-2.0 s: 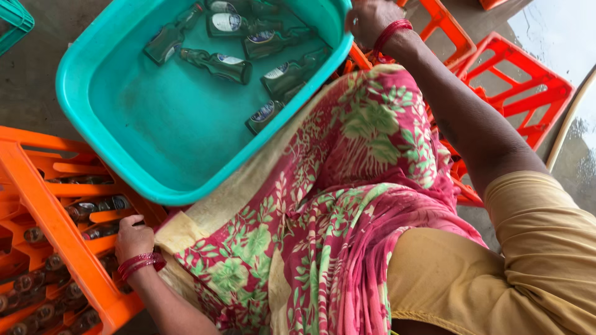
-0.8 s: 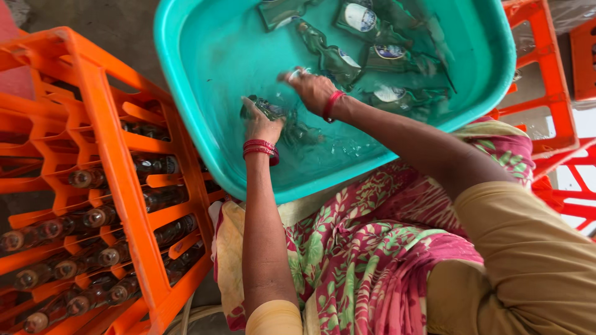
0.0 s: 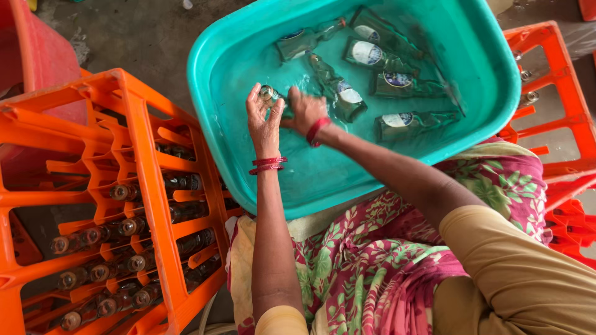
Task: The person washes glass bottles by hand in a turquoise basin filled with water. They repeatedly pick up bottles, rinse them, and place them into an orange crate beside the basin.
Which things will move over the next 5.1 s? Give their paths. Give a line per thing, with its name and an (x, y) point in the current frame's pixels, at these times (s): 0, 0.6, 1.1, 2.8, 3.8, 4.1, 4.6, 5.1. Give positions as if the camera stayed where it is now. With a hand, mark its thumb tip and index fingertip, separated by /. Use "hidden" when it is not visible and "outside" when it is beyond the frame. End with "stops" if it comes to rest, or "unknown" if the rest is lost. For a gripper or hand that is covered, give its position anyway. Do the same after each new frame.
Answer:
clear glass soda bottle with blue and white label: (283, 110) (286, 126) (288, 133) (282, 109) (286, 123) (291, 118) stops
left hand: (276, 101)/(259, 88) (273, 97)/(265, 93) (274, 105)/(264, 100) (259, 85)/(255, 93) (264, 98)/(261, 101) (269, 98)/(265, 98) (273, 99)/(272, 98) (266, 105)/(265, 101)
right hand: (281, 122)/(294, 99) (288, 134)/(276, 126) (284, 126)/(291, 110) (283, 127)/(282, 104) (282, 139)/(287, 116) (292, 129)/(297, 110) (291, 124)/(291, 106) (296, 129)/(298, 111)

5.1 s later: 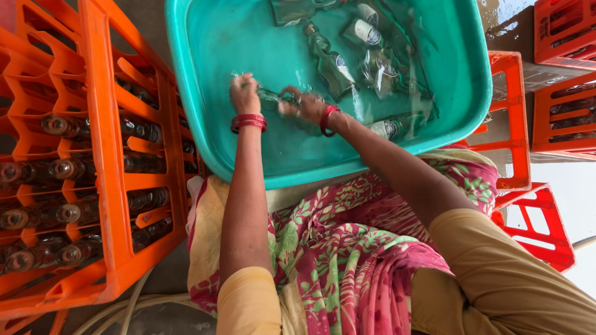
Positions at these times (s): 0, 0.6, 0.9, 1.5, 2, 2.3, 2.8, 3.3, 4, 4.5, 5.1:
clear glass soda bottle with blue and white label: (277, 99) (317, 60) (326, 67) (363, 82) (367, 79) (362, 77) (304, 79) (324, 69) (485, 132) (404, 181) (385, 181)
left hand: (251, 81)/(250, 76) (264, 60)/(258, 43) (259, 58)/(254, 44) (277, 72)/(274, 57) (309, 96)/(316, 91) (337, 97)/(337, 78) (274, 43)/(268, 32) (279, 37)/(273, 22) (255, 119)/(258, 107) (196, 135)/(197, 121) (200, 141)/(205, 132)
right hand: (281, 111)/(285, 93) (313, 82)/(314, 55) (325, 78)/(323, 56) (372, 111)/(359, 64) (381, 109)/(365, 59) (379, 104)/(365, 56) (310, 101)/(300, 48) (327, 94)/(322, 46) (478, 151)/(480, 120) (405, 188)/(400, 176) (387, 186)/(387, 174)

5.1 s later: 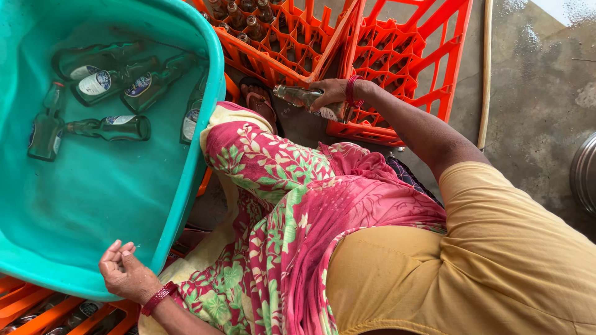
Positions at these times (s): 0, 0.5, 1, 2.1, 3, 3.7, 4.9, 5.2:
clear glass soda bottle with blue and white label: (313, 101) (311, 103) (302, 111) (317, 116) (316, 118) (316, 118) (320, 123) (323, 123)
right hand: (316, 111)/(312, 88) (317, 119)/(308, 94) (301, 121)/(303, 98) (314, 122)/(320, 103) (312, 122)/(317, 104) (312, 122)/(316, 104) (312, 120)/(318, 106) (311, 120)/(319, 110)

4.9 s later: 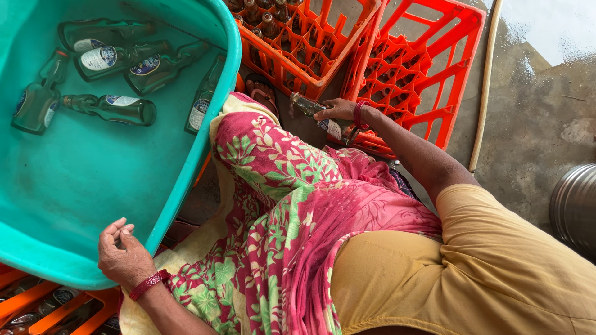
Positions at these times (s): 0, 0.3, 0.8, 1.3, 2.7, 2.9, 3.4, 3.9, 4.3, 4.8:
clear glass soda bottle with blue and white label: (326, 120) (329, 120) (383, 75) (141, 90) (174, 95) (168, 92) (153, 98) (143, 110) (161, 103) (114, 84)
left hand: (124, 231)/(122, 222) (125, 230)/(123, 220) (131, 181)/(118, 170) (122, 129)/(102, 116) (12, 145)/outside (11, 145)/outside (10, 143)/outside (10, 139)/outside (9, 140)/outside outside
right hand: (319, 117)/(326, 104) (319, 116)/(326, 108) (380, 77)/(377, 72) (166, 112)/(124, 75) (161, 111)/(159, 80) (158, 108)/(138, 69) (144, 110)/(115, 89) (139, 108)/(108, 101) (148, 112)/(131, 90) (89, 99)/(48, 52)

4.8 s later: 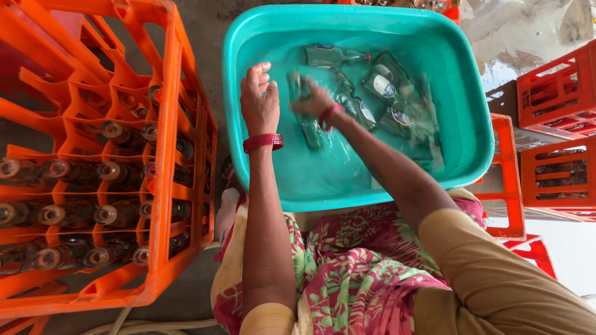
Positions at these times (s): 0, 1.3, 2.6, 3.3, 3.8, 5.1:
clear glass soda bottle with blue and white label: (307, 112) (326, 131) (328, 133) (331, 145) (331, 53) (407, 66)
left hand: (271, 84)/(266, 67) (263, 78)/(254, 62) (264, 78)/(257, 63) (262, 79)/(255, 63) (246, 81)/(242, 64) (245, 81)/(242, 67)
right hand: (291, 105)/(301, 76) (311, 133)/(311, 104) (311, 135)/(312, 106) (323, 147)/(332, 126) (333, 50)/(334, 32) (399, 80)/(373, 45)

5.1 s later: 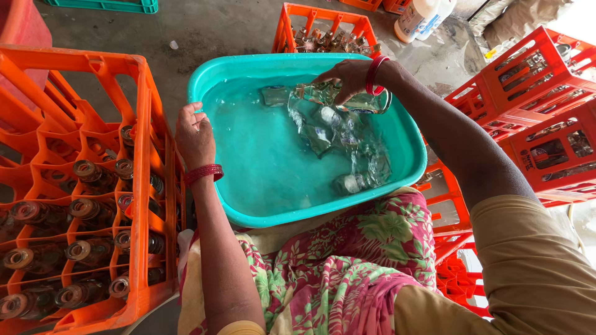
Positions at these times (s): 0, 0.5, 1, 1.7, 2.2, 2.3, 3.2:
clear glass soda bottle with blue and white label: (343, 95) (334, 95) (290, 112) (329, 116) (336, 108) (338, 105) (349, 85)
left hand: (202, 117)/(198, 105) (262, 128)/(257, 114) (310, 146)/(280, 125) (229, 124)/(220, 106) stops
right hand: (338, 107)/(313, 81) (329, 106)/(305, 79) (279, 113)/(297, 83) (317, 129)/(301, 111) (324, 122)/(306, 98) (325, 121)/(306, 100) (336, 103)/(317, 77)

